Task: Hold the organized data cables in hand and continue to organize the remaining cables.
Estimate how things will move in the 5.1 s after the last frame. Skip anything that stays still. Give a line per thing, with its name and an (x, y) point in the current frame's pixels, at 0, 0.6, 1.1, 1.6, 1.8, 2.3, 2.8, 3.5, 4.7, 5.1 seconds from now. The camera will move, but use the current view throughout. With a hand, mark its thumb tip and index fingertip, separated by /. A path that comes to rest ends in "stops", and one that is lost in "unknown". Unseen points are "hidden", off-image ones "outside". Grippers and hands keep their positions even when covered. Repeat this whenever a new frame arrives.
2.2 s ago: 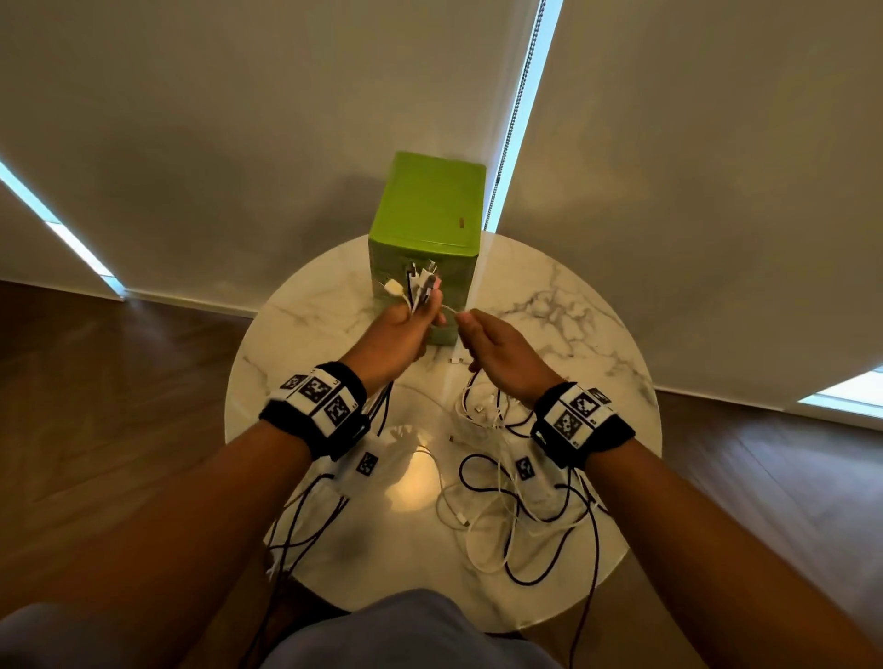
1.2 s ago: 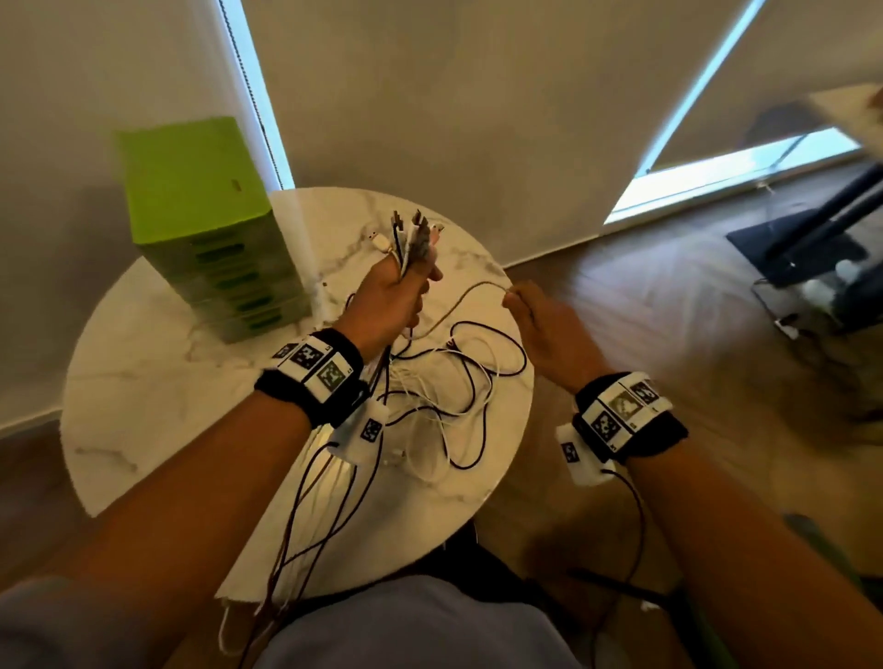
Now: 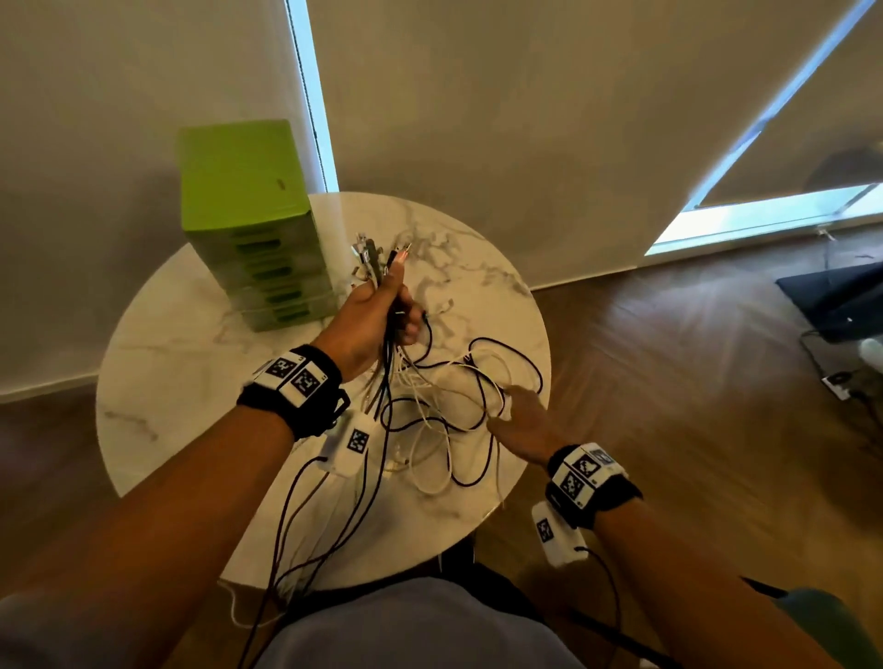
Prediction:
bundle of data cables: (385, 292) (357, 305) (251, 330) (136, 331) (32, 362) (39, 356) (211, 355) (278, 302) (299, 295) (268, 303)
white data cable: hidden hidden hidden hidden hidden hidden hidden (390, 335) (339, 267) (309, 343)
left hand: (401, 263)/(407, 300) (386, 287)/(406, 288) (255, 298)/(302, 302) (180, 441)/(163, 478) outside (49, 474)/(120, 431) (216, 344)/(261, 353) (295, 301)/(299, 315) (337, 283)/(334, 303) (294, 290)/(311, 315)
right hand: (486, 420)/(502, 391) (363, 351)/(357, 346) (262, 349)/(263, 373) (115, 366)/(125, 383) outside (57, 402)/(63, 392) (201, 448)/(226, 437) (384, 307)/(387, 313) (359, 281)/(359, 282) (306, 344)/(313, 352)

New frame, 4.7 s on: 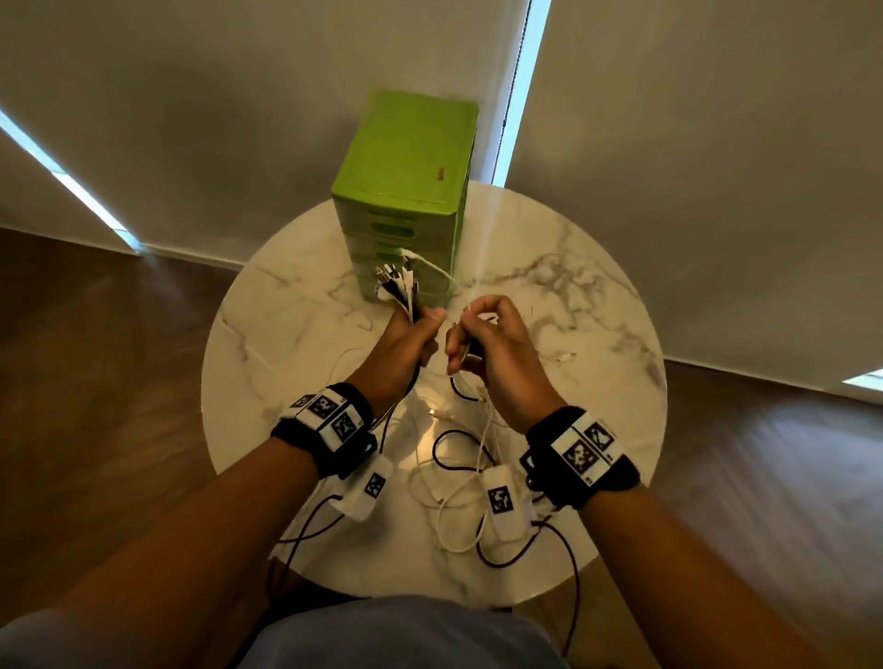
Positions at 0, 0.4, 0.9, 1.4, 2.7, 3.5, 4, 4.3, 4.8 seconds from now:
bundle of data cables: (404, 301) (369, 302) (292, 227) (335, 273) (305, 269) (250, 250) (5, 244) outside outside
white data cable: (455, 290) (389, 359) (375, 357) (399, 289) (341, 317) (320, 306) (154, 294) (65, 425) (42, 401)
left hand: (446, 306)/(436, 320) (398, 300)/(405, 329) (316, 221)/(313, 255) (349, 276)/(363, 320) (335, 273)/(354, 299) (281, 265)/(275, 280) (43, 245)/(78, 264) outside outside/(38, 361)
right hand: (469, 313)/(469, 315) (385, 360)/(390, 369) (416, 383)/(410, 404) (422, 314)/(415, 336) (334, 312)/(325, 336) (351, 301)/(344, 325) (198, 321)/(206, 324) (132, 424)/(140, 437) (20, 419)/(64, 344)

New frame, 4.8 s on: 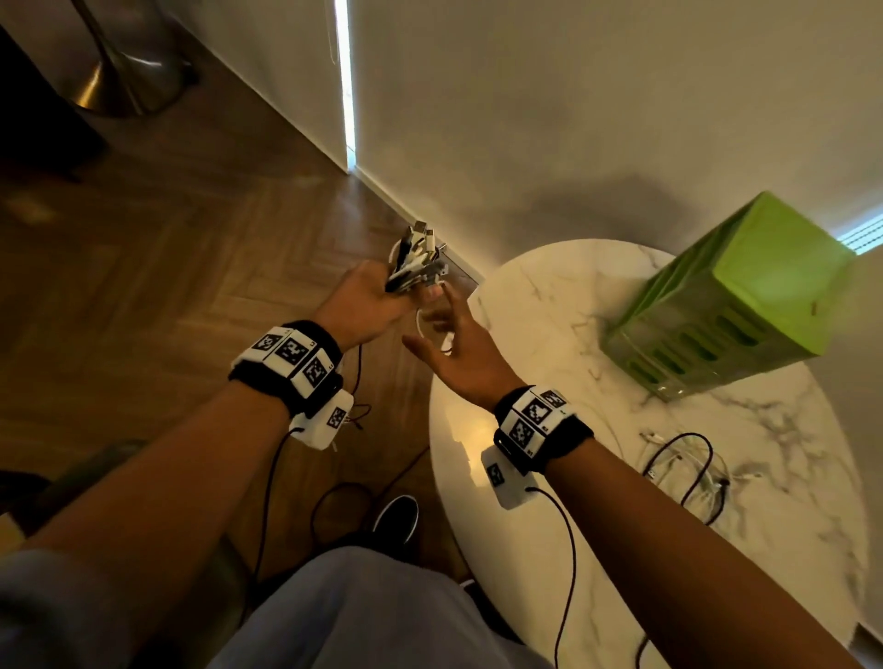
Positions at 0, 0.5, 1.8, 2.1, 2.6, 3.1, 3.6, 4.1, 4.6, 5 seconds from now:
bundle of data cables: (413, 266) (373, 225) (452, 251) (449, 255) (501, 261) (565, 229) (566, 300) (606, 393) (632, 364) (697, 400)
white data cable: (421, 324) (422, 357) hidden hidden hidden hidden hidden hidden hidden hidden
left hand: (444, 285)/(434, 290) (395, 225)/(403, 256) (471, 265)/(478, 277) (503, 237)/(496, 256) (473, 407)/(476, 393) (455, 342)/(441, 349) (510, 342)/(525, 332) (673, 415)/(678, 456) (670, 360)/(643, 377) (736, 427)/(700, 415)
right hand: (405, 331)/(438, 280) (421, 420)/(421, 422) (439, 283)/(425, 273) (447, 296)/(432, 296) (472, 286)/(498, 297) (532, 241)/(551, 265) (537, 333)/(562, 336) (504, 433)/(517, 433) (546, 450)/(572, 404) (699, 532)/(699, 538)

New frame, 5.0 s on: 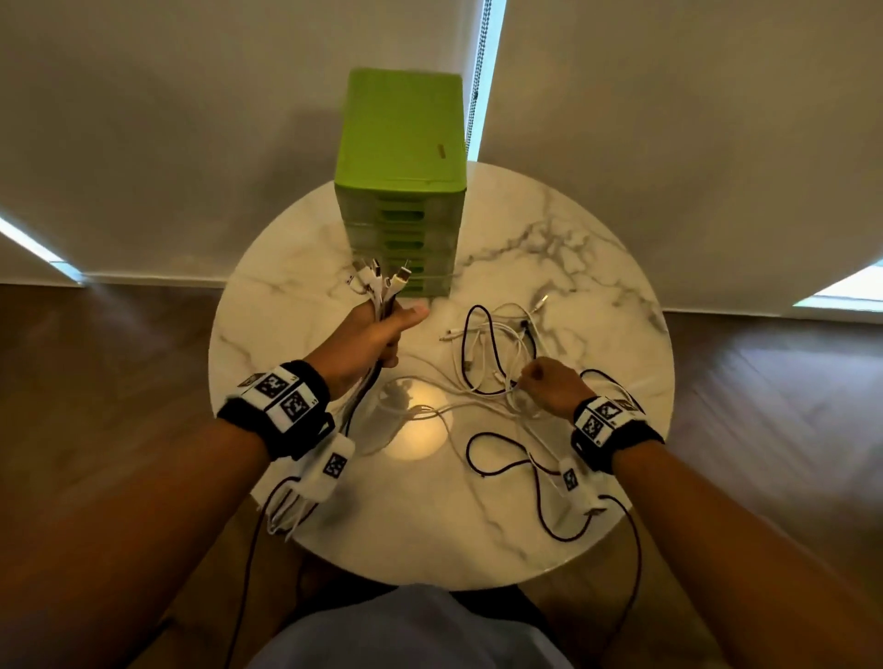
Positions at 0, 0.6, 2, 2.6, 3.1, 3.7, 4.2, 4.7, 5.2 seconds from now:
bundle of data cables: (379, 310) (401, 307) (376, 306) (312, 289) (346, 281) (197, 221) (325, 269) (195, 231) (344, 276)
white data cable: hidden (486, 363) (456, 279) (396, 310) (386, 310) (377, 306) (388, 310) (379, 294) (389, 332)
left hand: (425, 308)/(393, 321) (440, 310)/(422, 331) (420, 318)/(414, 318) (353, 272)/(367, 280) (378, 268)/(395, 291) (213, 178)/(235, 231) (352, 246)/(395, 271) (221, 200)/(253, 232) (374, 279)/(383, 304)
right hand: (522, 383)/(528, 385) (479, 329)/(471, 339) (468, 275)/(477, 277) (405, 331)/(406, 347) (379, 311)/(373, 319) (448, 323)/(463, 356) (381, 331)/(395, 361) (460, 322)/(472, 355) (382, 352)/(401, 363)

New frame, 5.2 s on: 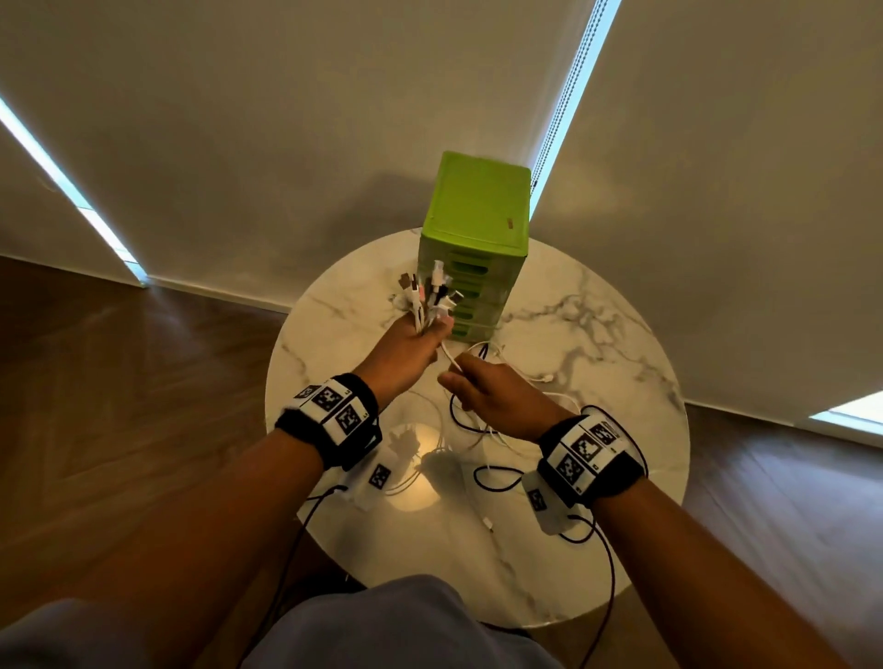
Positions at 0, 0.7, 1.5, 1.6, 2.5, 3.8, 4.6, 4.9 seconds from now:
bundle of data cables: (425, 306) (360, 273) (185, 301) (150, 311) (45, 370) (19, 357) (165, 314) (225, 262)
white data cable: (451, 359) (437, 345) (292, 262) (272, 268) (146, 464) (145, 445) hidden hidden
left hand: (449, 313)/(452, 334) (395, 270)/(391, 285) (218, 284)/(247, 312) (178, 291)/(209, 316) (84, 347)/(120, 379) (46, 324)/(89, 361) (246, 451)/(254, 442) (163, 372)/(168, 361)
right hand: (443, 374)/(454, 388) (501, 381)/(510, 396) (336, 301)/(326, 301) (306, 305)/(294, 304) (157, 405)/(145, 359) (191, 446)/(182, 408) (136, 339)/(141, 341) (140, 293)/(138, 308)

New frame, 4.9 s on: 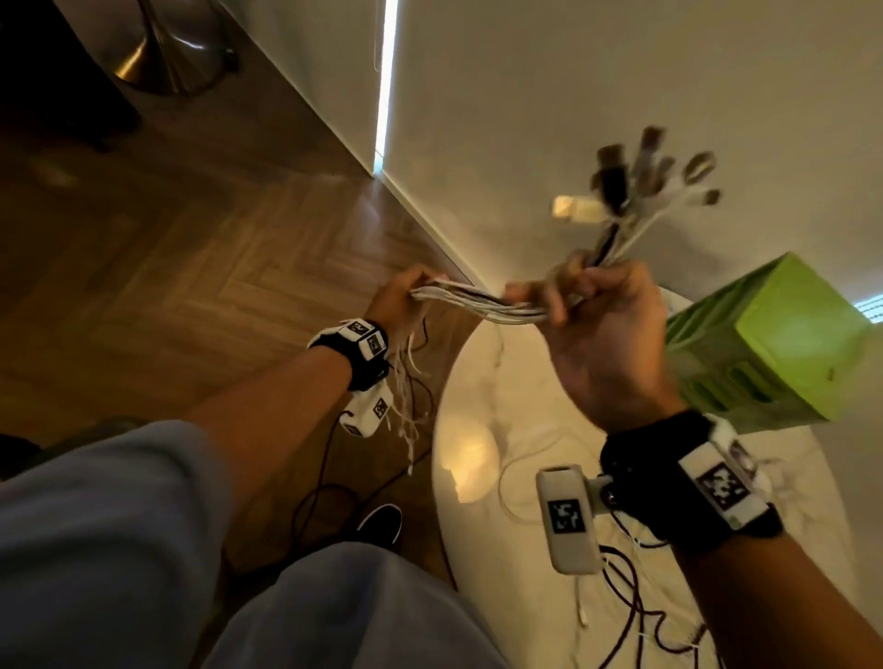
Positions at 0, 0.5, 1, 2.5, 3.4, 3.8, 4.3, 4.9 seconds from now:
bundle of data cables: (596, 262) (671, 284) (700, 389) (624, 373) (768, 461) (763, 478) (753, 467) (784, 475)
white data cable: hidden hidden hidden (657, 530) (657, 530) (672, 529) (788, 530) (710, 503)
left hand: (432, 293)/(438, 286) (466, 409)/(473, 351) (572, 382)/(595, 382) (685, 393)/(656, 442) (770, 477)/(750, 493) (769, 492)/(750, 510) (765, 495)/(756, 498) (806, 493)/(773, 522)
right hand: (585, 276)/(586, 292) (645, 308)/(672, 318) (651, 412)/(682, 411) (499, 409)/(498, 431) (730, 565)/(718, 565) (715, 551)/(698, 541) (868, 552)/(882, 538) (757, 529)/(779, 535)

